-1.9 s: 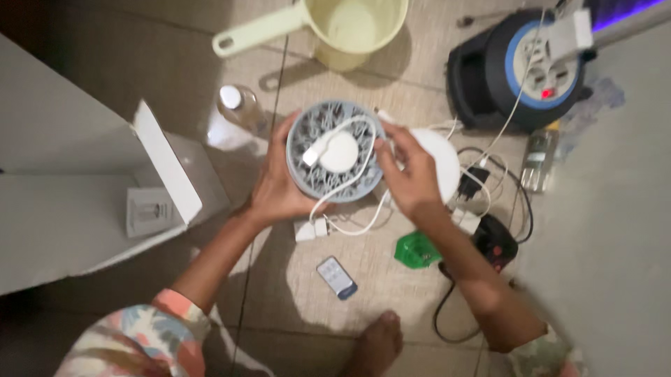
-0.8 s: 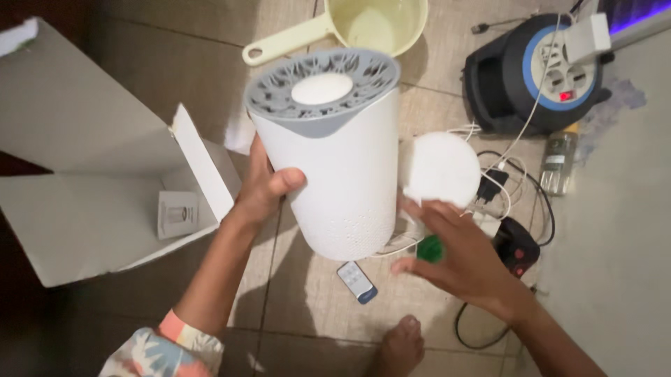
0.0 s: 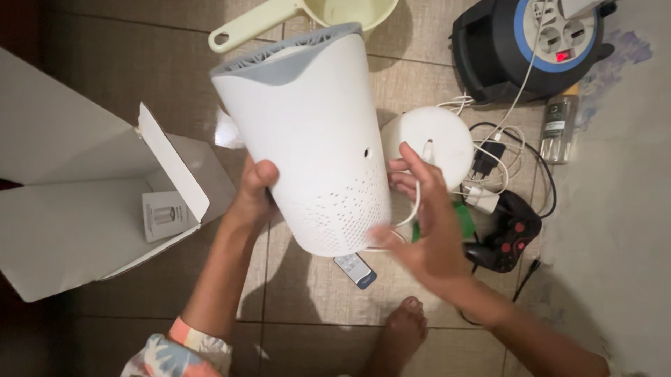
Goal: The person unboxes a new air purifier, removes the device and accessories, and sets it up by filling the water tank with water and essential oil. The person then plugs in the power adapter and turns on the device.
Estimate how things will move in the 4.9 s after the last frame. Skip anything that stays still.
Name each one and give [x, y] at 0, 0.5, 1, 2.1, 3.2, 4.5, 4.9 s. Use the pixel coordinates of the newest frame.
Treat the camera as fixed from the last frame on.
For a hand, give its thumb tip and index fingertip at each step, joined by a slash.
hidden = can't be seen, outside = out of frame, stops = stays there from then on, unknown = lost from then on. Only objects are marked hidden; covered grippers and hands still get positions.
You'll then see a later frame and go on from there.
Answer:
white cylindrical purifier with grey patterned top: [315, 141] [318, 132] [311, 128] [330, 110] [330, 148] [315, 130] [315, 130]
white USB power cable: [412, 213] [395, 225] [404, 221] [387, 223] [404, 213] [443, 192] [437, 241]
white USB power adapter: [312, 228] [312, 228] [312, 228] [312, 228] [312, 228] [326, 229] [347, 231]
left hand: [272, 171]/[299, 121] [284, 169]/[293, 104] [278, 170]/[290, 99] [332, 199]/[268, 80] [337, 198]/[278, 126] [331, 236]/[319, 220] [365, 231]/[375, 200]
right hand: [363, 230]/[404, 150] [417, 198]/[410, 137] [409, 168]/[409, 139] [396, 167]/[397, 153] [353, 225]/[347, 216] [376, 231]/[364, 214] [511, 277]/[507, 233]

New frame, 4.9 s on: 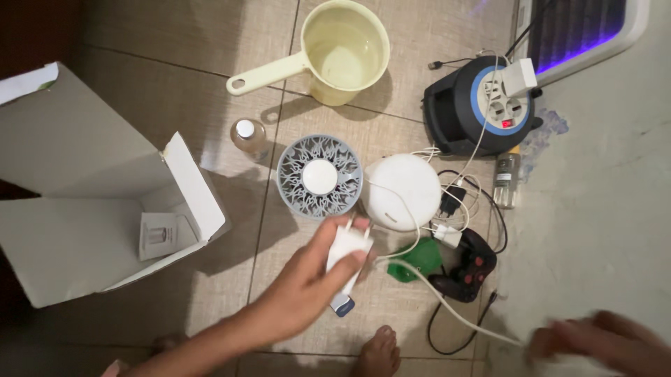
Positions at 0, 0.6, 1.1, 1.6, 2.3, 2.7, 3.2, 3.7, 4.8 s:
white USB power cable: [414, 267] [393, 247] [380, 239] [379, 239] [373, 255] [370, 254] [400, 177] [466, 183] [437, 127]
white USB power adapter: [349, 251] [348, 194] [354, 195] [351, 193] [351, 185] [355, 183] [464, 78] hidden [541, 103]
left hand: [357, 257]/[364, 232] [343, 183]/[368, 173] [362, 202]/[365, 184] [353, 184]/[361, 178] [356, 196]/[358, 169] [366, 192]/[355, 173] [383, 199]/[388, 143] [375, 227]/[382, 231] [398, 137]/[403, 125]
right hand: [472, 296]/[468, 260] [431, 246]/[428, 234] [399, 233]/[398, 226] [398, 216]/[397, 201] [381, 221]/[384, 213] [375, 208]/[387, 189] [464, 126]/[462, 88] outside [544, 105]/[562, 88]

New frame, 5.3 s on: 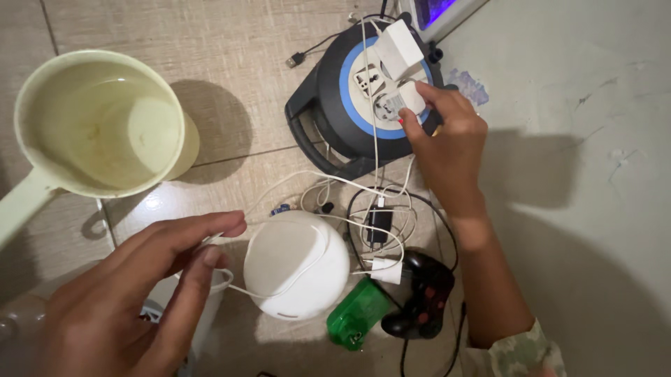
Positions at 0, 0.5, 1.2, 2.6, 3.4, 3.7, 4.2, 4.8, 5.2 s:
white cylindrical purifier with grey patterned top: [152, 319] [152, 319] [152, 319] [152, 319] [166, 329] [147, 364] outside outside outside
white USB power cable: [281, 185] [274, 183] [179, 264] outside stops
white USB power adapter: [407, 99] [397, 97] [390, 105] stops
left hand: [212, 255]/[231, 222] [206, 257]/[222, 212] [242, 307]/[250, 253] [226, 340]/[110, 303] [223, 340]/[102, 311] [220, 376]/[76, 336] outside outside outside
right hand: [404, 112]/[419, 84] [397, 107]/[411, 91] [372, 122]/[388, 84] outside/[145, 365] outside/[176, 346] outside/[240, 301] outside outside/[144, 302] outside/[162, 310]

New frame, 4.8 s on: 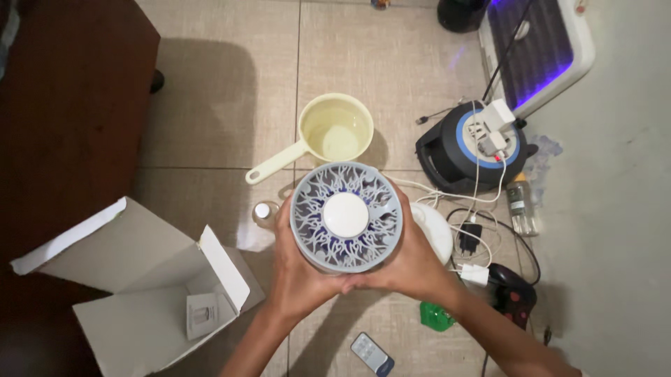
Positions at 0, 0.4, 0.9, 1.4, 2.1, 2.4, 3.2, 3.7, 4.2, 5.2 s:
white cylindrical purifier with grey patterned top: [346, 218] [372, 238] [423, 235] [377, 223] [335, 243] stops
white round humidifier lid: [432, 232] [432, 232] [432, 232] [432, 232] [432, 232] [432, 232] [432, 232] [432, 232] [432, 232] [417, 248]
left hand: [369, 278]/[291, 192] [384, 293]/[307, 205] [401, 268]/[297, 189] [399, 292]/[305, 180] [348, 284]/[296, 220] [346, 285]/[298, 220] [349, 285]/[299, 215] [304, 286]/[286, 256] [285, 251]/[287, 222] [401, 323]/[415, 294]
right hand: [347, 290]/[382, 177] [354, 293]/[387, 185] [392, 299]/[435, 191] [383, 308]/[427, 188] [330, 287]/[365, 212] [327, 287]/[364, 215] [334, 290]/[379, 211] [362, 220]/[341, 211] [397, 196]/[364, 190] [419, 290]/[416, 213]

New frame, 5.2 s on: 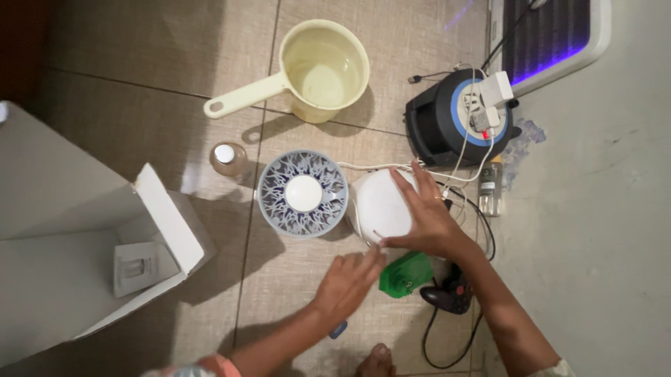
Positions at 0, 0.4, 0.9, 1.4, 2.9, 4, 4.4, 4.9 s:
white USB power cable: [388, 167] [377, 168] [376, 167] [359, 169] stops
white round humidifier lid: [388, 206] [391, 206] [387, 204] [393, 200] [364, 295] stops
pale yellow water dipper: [324, 67] [324, 67] [324, 67] [324, 67] [323, 72] [364, 53] [439, 65] [515, 186]
left hand: [361, 279]/[379, 252] [327, 267]/[325, 247] [331, 252]/[342, 229] [335, 250]/[328, 249] [269, 100]/[267, 93] [318, 33]/[313, 31] [383, 190]/[374, 187] [354, 284]/[353, 285]
right hand: [385, 249]/[393, 170] [371, 251]/[380, 174] [372, 250]/[376, 172] [386, 245]/[397, 159] [349, 125]/[334, 124] [366, 100]/[362, 103] [456, 118]/[446, 110] [524, 267]/[519, 260]

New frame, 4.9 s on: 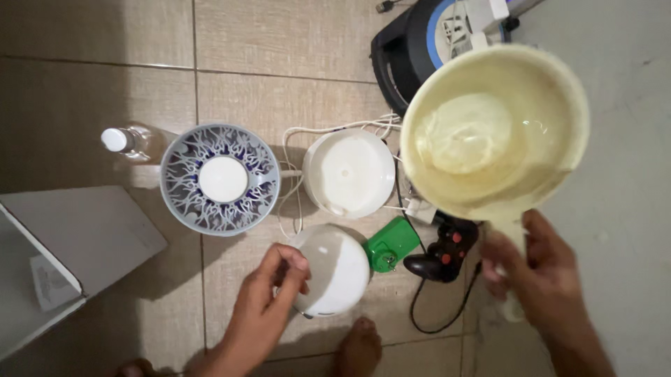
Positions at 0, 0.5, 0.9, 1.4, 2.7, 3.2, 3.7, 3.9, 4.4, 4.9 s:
pale yellow water dipper: [493, 133] [459, 166] [445, 166] [451, 162] [468, 149] [469, 147] [473, 146] [470, 146] [474, 137] [404, 76]
left hand: [301, 269]/[302, 269] [304, 270]/[304, 270] [304, 269]/[301, 272] [301, 269]/[299, 272] [301, 268]/[299, 273] [302, 269]/[301, 273] [301, 269]/[301, 274] [301, 270]/[299, 273] [298, 271]/[298, 273] [189, 205]/[192, 196]
right hand: [493, 236]/[490, 226] [458, 249]/[461, 245] [447, 244]/[453, 242] [450, 242]/[460, 240] [459, 236]/[473, 231] [459, 235]/[471, 231] [460, 234]/[472, 231] [460, 236]/[472, 232] [470, 228]/[470, 223] [472, 158]/[445, 178]

